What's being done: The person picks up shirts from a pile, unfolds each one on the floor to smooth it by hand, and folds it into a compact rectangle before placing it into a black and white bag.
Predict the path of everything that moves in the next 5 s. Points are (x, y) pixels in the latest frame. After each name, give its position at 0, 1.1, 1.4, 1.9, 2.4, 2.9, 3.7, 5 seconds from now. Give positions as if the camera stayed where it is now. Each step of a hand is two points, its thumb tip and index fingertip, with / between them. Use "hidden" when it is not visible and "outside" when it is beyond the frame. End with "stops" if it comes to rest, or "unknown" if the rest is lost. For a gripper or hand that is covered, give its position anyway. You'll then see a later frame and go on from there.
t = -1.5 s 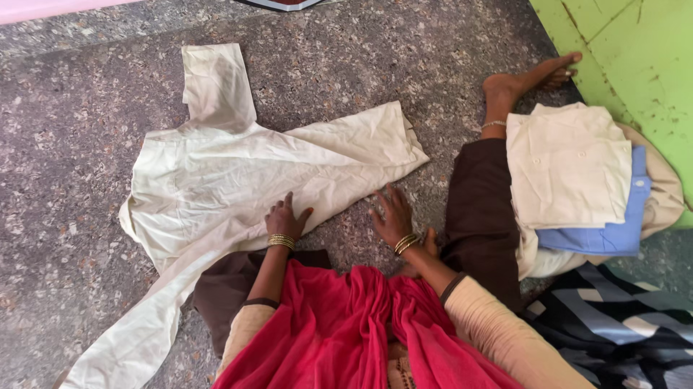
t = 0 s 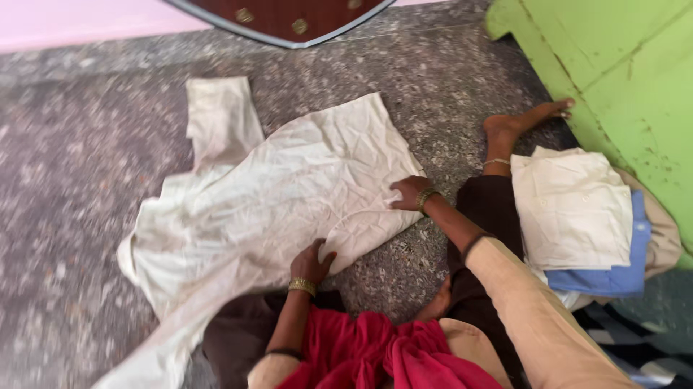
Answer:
white long-sleeved shirt: (284, 203) (298, 205) (288, 194) (275, 198) (277, 206) (276, 197) (299, 194) (303, 201)
left hand: (336, 252)/(325, 240) (297, 221)/(285, 214) (298, 220)/(283, 209) (285, 210)/(275, 203) (270, 216)/(233, 207) (268, 221)/(226, 209) (245, 235)/(218, 227) (121, 326)/(108, 312)
right hand: (393, 210)/(394, 190) (397, 226)/(397, 217) (296, 181)/(295, 169) (187, 141)/(197, 112) (282, 151)/(296, 125) (317, 162)/(328, 137) (376, 261)/(385, 228) (410, 266)/(411, 236)

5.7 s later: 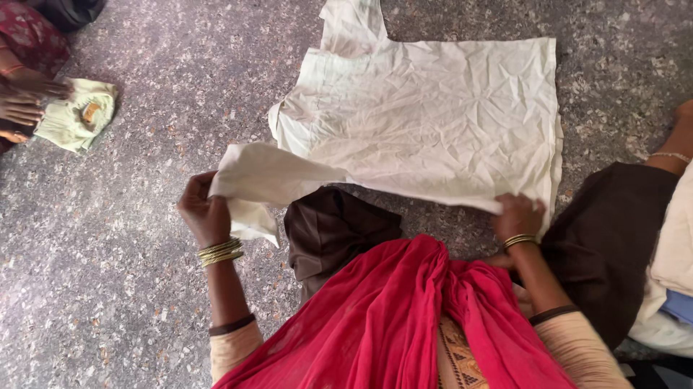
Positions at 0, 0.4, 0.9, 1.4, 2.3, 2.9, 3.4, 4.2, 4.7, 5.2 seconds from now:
white long-sleeved shirt: (422, 121) (424, 133) (423, 119) (421, 132) (434, 130) (436, 132) (431, 137) (430, 132) (420, 134) (398, 117)
left hand: (212, 194)/(217, 177) (220, 226)/(228, 216) (252, 70)/(252, 64) (348, 153)/(339, 134) (324, 177)/(301, 146) (336, 189)/(310, 163) (314, 188)/(303, 186) (385, 191)/(359, 158) (379, 142)/(369, 138) (377, 136)/(374, 138)
right hand: (496, 218)/(497, 201) (562, 235)/(558, 230) (584, 169)/(591, 176) (554, 185)/(573, 179) (576, 208)/(595, 207) (569, 207)/(583, 205) (589, 208)/(596, 212) (453, 178)/(474, 156) (532, 159)/(567, 147) (327, 83)/(323, 60)

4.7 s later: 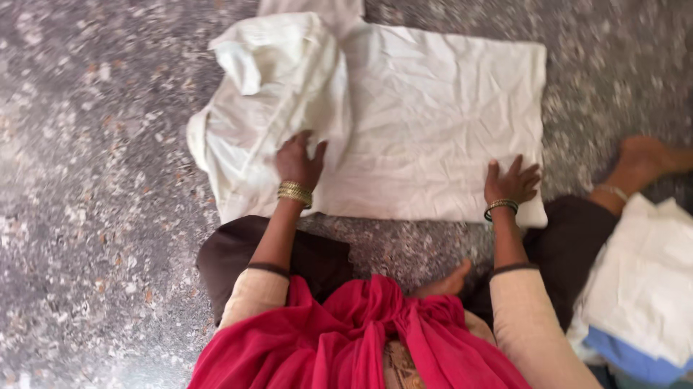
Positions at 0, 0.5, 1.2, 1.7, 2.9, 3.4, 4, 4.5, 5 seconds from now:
white long-sleeved shirt: (374, 128) (351, 115) (355, 126) (388, 140) (398, 138) (399, 132) (379, 131) (378, 131) (374, 158)
left hand: (325, 143)/(311, 135) (321, 132)/(316, 131) (317, 141)/(326, 143) (288, 156)/(298, 157) (274, 178)/(280, 174) (339, 190)/(306, 160) (313, 77)/(284, 45) (298, 32)/(287, 23) (276, 150)/(273, 136)
right hand: (487, 163)/(520, 152) (245, 50)/(236, 10) (492, 128)/(500, 108) (554, 204)/(534, 187) (532, 192)/(539, 183) (435, 210)/(460, 184) (463, 100)/(486, 80) (497, 73)/(500, 55) (527, 150)/(519, 143)

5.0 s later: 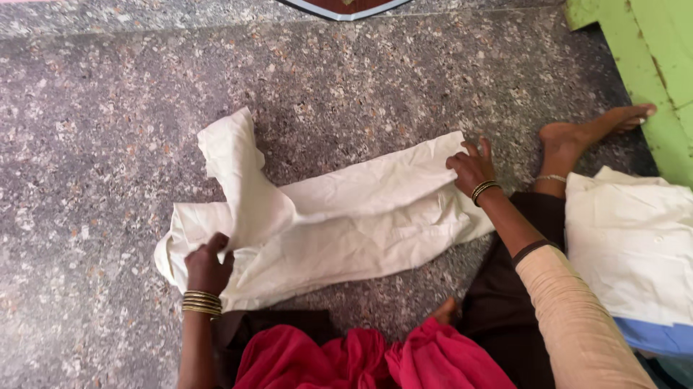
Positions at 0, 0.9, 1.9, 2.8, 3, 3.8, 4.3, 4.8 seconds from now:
white long-sleeved shirt: (325, 227) (320, 220) (337, 214) (350, 228) (346, 226) (341, 227) (341, 233) (340, 234)
left hand: (233, 252)/(226, 241) (263, 221)/(247, 221) (269, 241)/(258, 230) (241, 290)/(240, 274) (219, 270)/(213, 271) (309, 248)/(285, 222) (297, 253)/(269, 227) (298, 251)/(274, 228)
right hand: (460, 170)/(451, 167) (251, 163)/(255, 138) (399, 166)/(399, 169) (427, 200)/(429, 195) (403, 195)/(409, 186) (349, 229)/(363, 197) (381, 223)/(398, 196) (416, 203)/(425, 196)

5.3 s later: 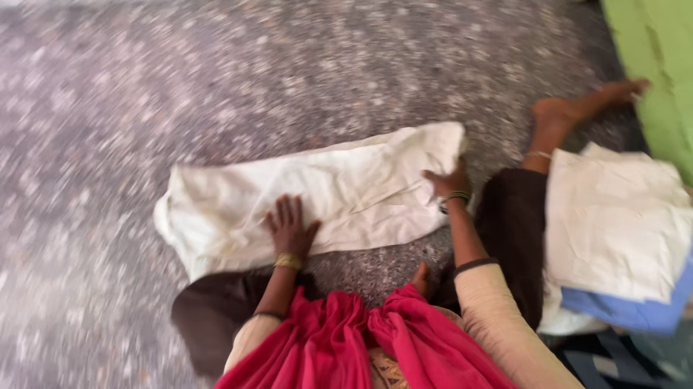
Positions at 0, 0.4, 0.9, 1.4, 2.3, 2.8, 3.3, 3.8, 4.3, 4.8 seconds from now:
white long-sleeved shirt: (319, 200) (316, 199) (262, 209) (330, 217) (348, 224) (344, 222) (349, 219) (431, 203) (656, 301) outside
left hand: (320, 222)/(296, 196) (260, 227)/(254, 216) (212, 255)/(217, 246) (315, 232)/(276, 225) (332, 231)/(332, 222) (316, 223)/(292, 215) (318, 213)/(331, 209) (409, 212)/(417, 203) (633, 334)/(632, 321) outside
right hand: (421, 174)/(463, 155) (387, 139)/(396, 132) (309, 196)/(332, 168) (390, 213)/(391, 205) (347, 255)/(359, 221) (360, 239)/(394, 211) (371, 234)/(384, 201) (506, 241)/(459, 216) (644, 378)/(633, 356) outside

